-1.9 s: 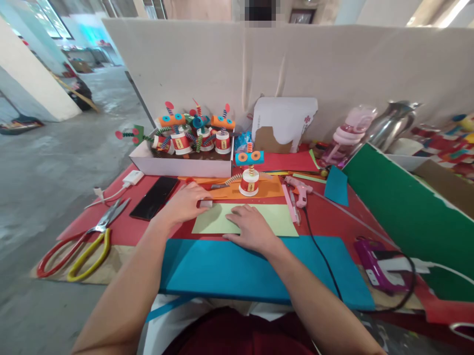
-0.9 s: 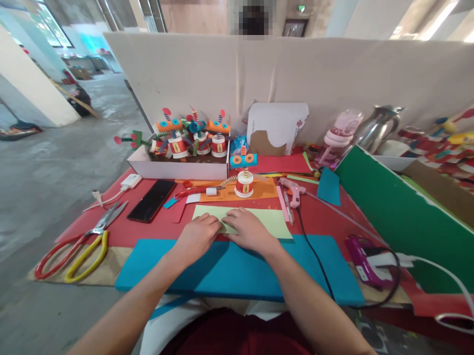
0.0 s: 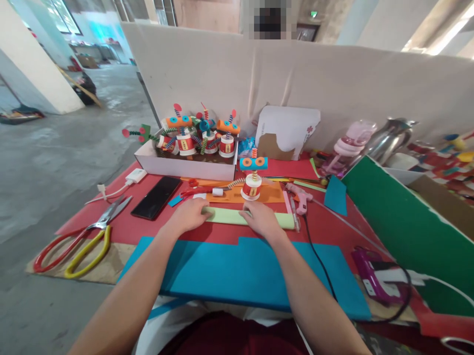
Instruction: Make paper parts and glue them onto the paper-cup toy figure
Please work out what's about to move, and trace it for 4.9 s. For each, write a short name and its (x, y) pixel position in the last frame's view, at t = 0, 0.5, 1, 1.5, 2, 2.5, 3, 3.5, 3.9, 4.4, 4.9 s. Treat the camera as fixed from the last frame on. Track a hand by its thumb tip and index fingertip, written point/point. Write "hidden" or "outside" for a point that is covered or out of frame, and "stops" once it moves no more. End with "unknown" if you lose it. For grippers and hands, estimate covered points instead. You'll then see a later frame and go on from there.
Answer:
left hand: (211, 211)/(205, 214) (208, 209)/(205, 213) (207, 209)/(206, 212) (202, 212)/(207, 208) (224, 226)/(229, 230) (224, 226)/(233, 225) (226, 219)/(231, 216) (218, 212)/(219, 212) (220, 214)/(221, 213) (219, 214)/(220, 211) (217, 212)/(213, 216)
right hand: (240, 212)/(243, 213) (242, 212)/(244, 213) (242, 211)/(243, 213) (238, 215)/(240, 215) (238, 217)/(242, 216) (261, 221)/(262, 220) (261, 219)/(262, 219) (260, 220)/(262, 220) (260, 220)/(262, 220) (257, 223)/(263, 221) (260, 218)/(261, 221)

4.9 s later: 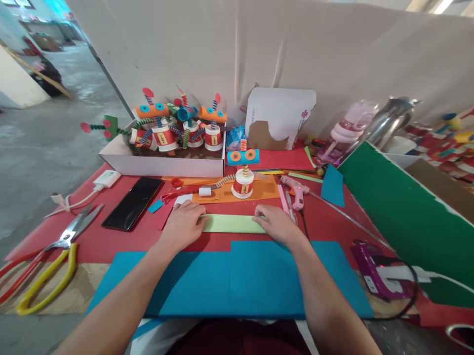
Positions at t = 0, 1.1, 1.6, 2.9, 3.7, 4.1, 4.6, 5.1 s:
left hand: (205, 215)/(201, 220) (205, 214)/(202, 218) (205, 214)/(206, 213) (206, 221)/(233, 220) (213, 222)/(232, 219) (240, 254)/(240, 227) (199, 257)/(192, 224) (220, 245)/(221, 219)
right hand: (254, 218)/(255, 220) (253, 216)/(256, 218) (253, 216)/(256, 216) (228, 261)/(233, 223) (244, 211)/(235, 195) (241, 214)/(233, 203) stops

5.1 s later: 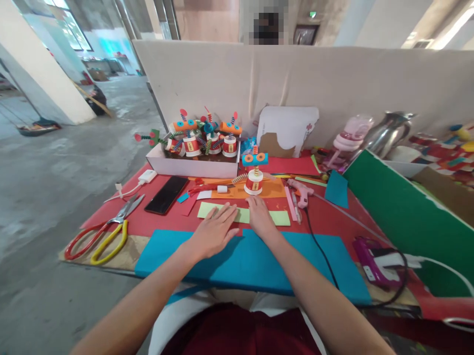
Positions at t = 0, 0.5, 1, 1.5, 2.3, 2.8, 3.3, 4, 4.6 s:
light green paper sheet: (244, 215) (244, 215) (242, 216) (243, 216) (249, 167) (274, 188) (257, 196) (256, 194) (244, 202)
left hand: (234, 229)/(235, 210) (213, 230)/(212, 210) (212, 231)/(212, 210) (210, 224)/(213, 212) (230, 188)/(233, 194) (235, 202)/(231, 207) unknown
right hand: (252, 209)/(244, 200) (229, 214)/(230, 201) (240, 236)/(245, 213) (266, 228)/(278, 210) (244, 189)/(242, 181) (251, 184)/(246, 181) (291, 172)/(289, 172) (249, 193)/(247, 192) (247, 190)/(246, 195)

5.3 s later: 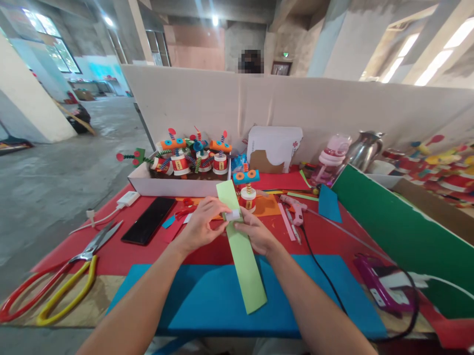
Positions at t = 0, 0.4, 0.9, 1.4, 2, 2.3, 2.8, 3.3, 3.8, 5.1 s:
light green paper sheet: (240, 242) (240, 240) (244, 242) (245, 241) (223, 237) (205, 212) (222, 196) (234, 223) (236, 234) (242, 236)
small white paper roll: (233, 215) (232, 214) (234, 215) (209, 201) (209, 208) (209, 212) (209, 218) stops
left hand: (228, 220)/(232, 214) (227, 219)/(233, 213) (228, 220)/(233, 214) (208, 205)/(211, 200) (204, 194)/(201, 201) (178, 184)/(176, 188) (180, 187)/(177, 193) (203, 226)/(199, 223) (205, 243)/(194, 241) (186, 213)/(193, 206)
right hand: (232, 225)/(229, 212) (241, 214)/(236, 208) (236, 213)/(233, 209) (239, 208)/(234, 209) (221, 239)/(216, 237) (230, 234)/(230, 232) (262, 197)/(266, 197) (239, 233)/(232, 216) (242, 260)/(246, 234) (204, 252)/(209, 227)

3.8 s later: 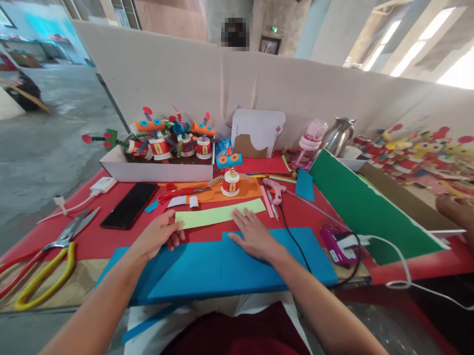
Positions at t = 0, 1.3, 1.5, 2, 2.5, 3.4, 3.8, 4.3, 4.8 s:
red-handled knife: (185, 191) (185, 191) (182, 191) (151, 214) (148, 221) (157, 230) stops
left hand: (190, 222)/(179, 221) (170, 197)/(177, 189) (171, 194)/(179, 186) (113, 230)/(134, 213) (111, 238)/(133, 223) (147, 232)/(165, 222) (143, 234)/(162, 225) (142, 234)/(163, 224) (147, 236)/(163, 225)
right hand: (226, 236)/(230, 214) (190, 231)/(194, 209) (201, 221)/(199, 207) (199, 223)/(199, 207) (199, 223)/(199, 207) (207, 221)/(195, 220) stops

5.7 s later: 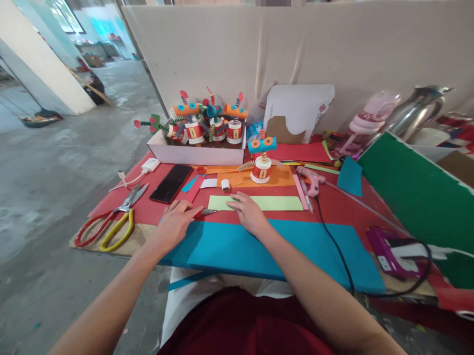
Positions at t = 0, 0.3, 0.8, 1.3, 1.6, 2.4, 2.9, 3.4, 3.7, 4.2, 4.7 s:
light green paper sheet: (256, 203) (252, 203) (255, 205) (254, 205) (255, 205) (255, 205) (255, 204) (255, 204) (255, 205) (252, 206) (238, 206)
red-handled knife: (199, 214) (196, 209) (201, 209) (202, 210) (204, 211) (210, 212) (213, 210) (216, 211) (218, 212) (220, 212) (208, 213)
left hand: (192, 214)/(205, 206) (186, 212)/(199, 205) (191, 210)/(204, 204) (194, 211)/(207, 205) (197, 212)/(209, 206) (205, 214)/(213, 208) (207, 212)/(216, 207) (209, 212)/(220, 208) (211, 213)/(221, 209) (211, 215)/(221, 210) (202, 215)/(211, 209)
right hand: (236, 206)/(224, 203) (229, 204)/(221, 201) (241, 216)/(234, 206) (244, 209)/(237, 202) (244, 208)/(237, 202) (246, 208)/(236, 202) (239, 220)/(236, 202) (243, 214)/(237, 199) (249, 206)/(238, 198) (241, 209)/(234, 199) (253, 217)/(242, 205)

